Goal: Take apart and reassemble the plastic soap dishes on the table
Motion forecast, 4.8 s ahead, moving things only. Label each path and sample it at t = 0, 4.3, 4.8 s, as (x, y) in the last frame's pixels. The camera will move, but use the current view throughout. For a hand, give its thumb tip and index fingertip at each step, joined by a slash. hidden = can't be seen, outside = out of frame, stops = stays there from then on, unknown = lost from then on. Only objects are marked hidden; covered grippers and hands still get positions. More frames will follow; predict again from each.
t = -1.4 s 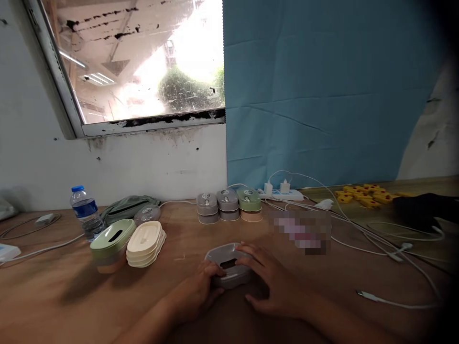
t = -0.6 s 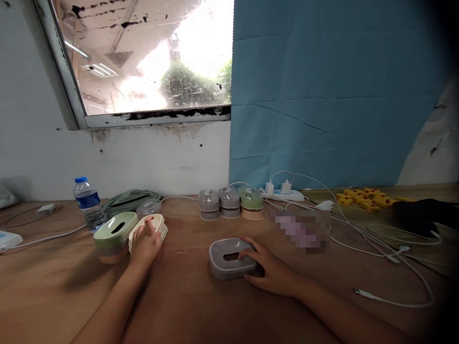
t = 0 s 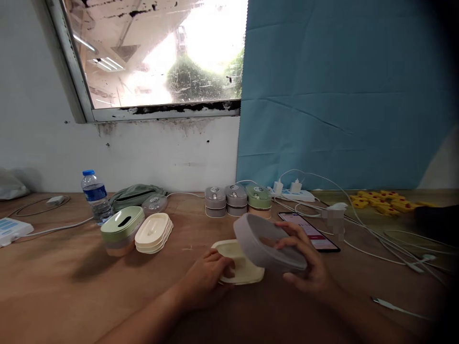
gray slotted soap dish body: (268, 244) (241, 271) (241, 266)
clear lid with sticker: (155, 202) (175, 188) (190, 203)
left hand: (230, 286)/(232, 275) (183, 196)/(165, 183) unknown
right hand: (277, 271)/(274, 251) (265, 305)/(247, 246) (258, 297)/(244, 246)

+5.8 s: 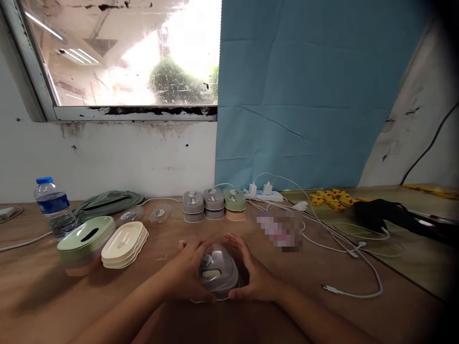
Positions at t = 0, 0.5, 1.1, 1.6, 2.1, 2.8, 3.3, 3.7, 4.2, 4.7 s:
gray slotted soap dish body: (217, 274) (212, 275) (214, 274) (214, 274) (208, 272) (185, 249) (167, 217) (170, 210) stops
cream soap dish base: (212, 275) (211, 275) (213, 275) (212, 273) (208, 271) (185, 250) hidden hidden hidden hidden
clear lid with sticker: (215, 265) (212, 267) (214, 267) (214, 266) (209, 264) (184, 243) (167, 213) (170, 206) stops
clear lid with sticker: (159, 214) (159, 214) (159, 214) (159, 214) (159, 214) (163, 193) (133, 230) (134, 228) (133, 227) (167, 246)
left hand: (213, 301)/(215, 244) (211, 300)/(208, 249) (208, 303)/(207, 251) (206, 302)/(206, 249) (171, 224)/(170, 215) (166, 208)/(157, 201) (124, 252)/(124, 238) (125, 243)/(124, 237) (125, 239)/(125, 236) (160, 264)/(157, 244)
right hand: (230, 300)/(230, 236) (230, 297)/(222, 246) (233, 295)/(221, 254) (233, 296)/(223, 256) (230, 302)/(217, 263) (195, 272)/(188, 258) (163, 239)/(160, 226) (164, 232)/(162, 219) (166, 230)/(162, 218) (176, 263)/(187, 220)

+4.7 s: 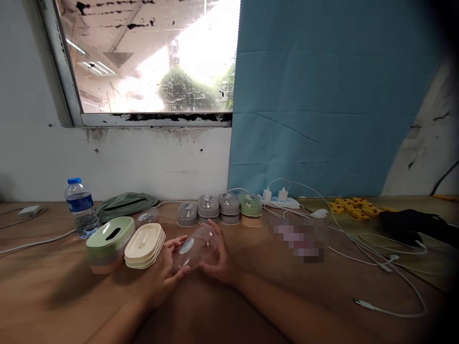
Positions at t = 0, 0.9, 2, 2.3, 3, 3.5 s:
clear lid with sticker: (194, 248) (285, 229) (294, 235) (289, 236) (287, 238) (287, 239)
cream soap dish base: (144, 242) (150, 237) (156, 234) (195, 247) (228, 290) (228, 290)
left hand: (186, 266)/(181, 246) (155, 246)/(148, 237) (164, 245)/(164, 233) (190, 271)/(195, 263) (163, 249)/(162, 238) (156, 246)/(154, 234)
right hand: (201, 266)/(209, 223) (305, 236)/(288, 226) (310, 232)/(285, 230) (304, 233)/(281, 233) (299, 235)/(277, 235) (298, 236)/(276, 235)

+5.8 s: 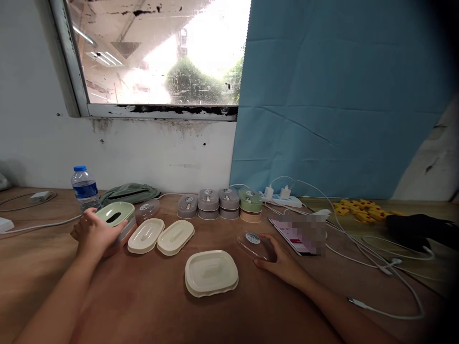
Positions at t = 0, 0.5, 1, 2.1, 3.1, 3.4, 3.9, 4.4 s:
green slotted soap dish body: (114, 217) (212, 264) (213, 264) (214, 270) (212, 273) (214, 276) (214, 276) (216, 260)
cream soap dish base: (212, 272) (212, 272) (217, 281) (222, 288) (220, 291) (219, 276) (218, 275) (218, 260)
left hand: (128, 216)/(97, 207) (209, 285)/(196, 248) (207, 288)/(199, 249) (204, 296)/(199, 249) (201, 300)/(201, 253) (202, 307)/(204, 254) (199, 311)/(203, 252) (208, 292)/(199, 250)
right hand: (259, 260)/(259, 235) (259, 257)/(261, 233) (231, 292)/(221, 250) (231, 302)/(224, 260) (237, 317)/(224, 265) (241, 318)/(225, 266) (240, 297)/(229, 253) (257, 258)/(253, 232)

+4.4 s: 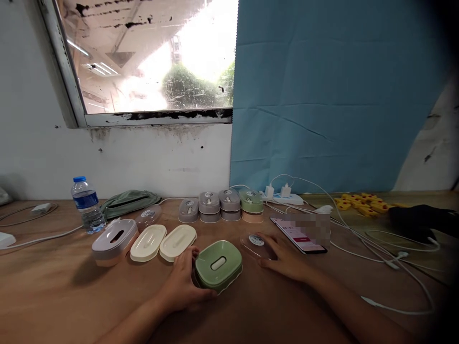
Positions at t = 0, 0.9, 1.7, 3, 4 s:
clear lid with sticker: (258, 246) (226, 276) (226, 278) (199, 233) (191, 198)
green slotted soap dish body: (219, 264) (226, 283) (227, 284) (197, 238) (190, 202)
cream soap dish base: (219, 265) (225, 283) (226, 283) (200, 239) hidden
left hand: (213, 297)/(201, 255) (203, 314)/(203, 253) (205, 317)/(211, 256) (191, 259)/(186, 224) (197, 205)/(184, 196)
right hand: (261, 259)/(255, 233) (244, 312)/(229, 266) (243, 315)/(228, 264) (262, 262)/(243, 238) (250, 259)/(244, 267)

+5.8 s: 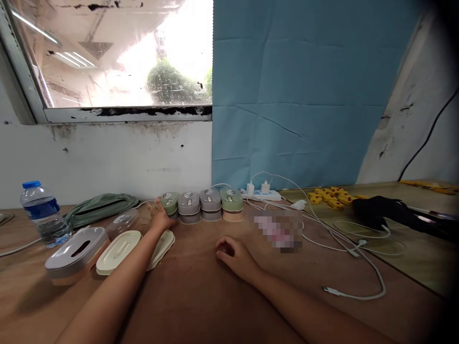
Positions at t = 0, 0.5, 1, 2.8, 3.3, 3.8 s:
cream soap dish base: (162, 247) (162, 247) (162, 247) (162, 247) (137, 257) (168, 283)
gray slotted soap dish body: (77, 251) (77, 251) (77, 251) hidden (76, 226) (141, 236)
right hand: (220, 251)/(218, 247) (217, 227)/(217, 221) (212, 229)/(213, 224) (191, 248)/(183, 243) (167, 257)/(165, 252) (205, 288)/(201, 283)

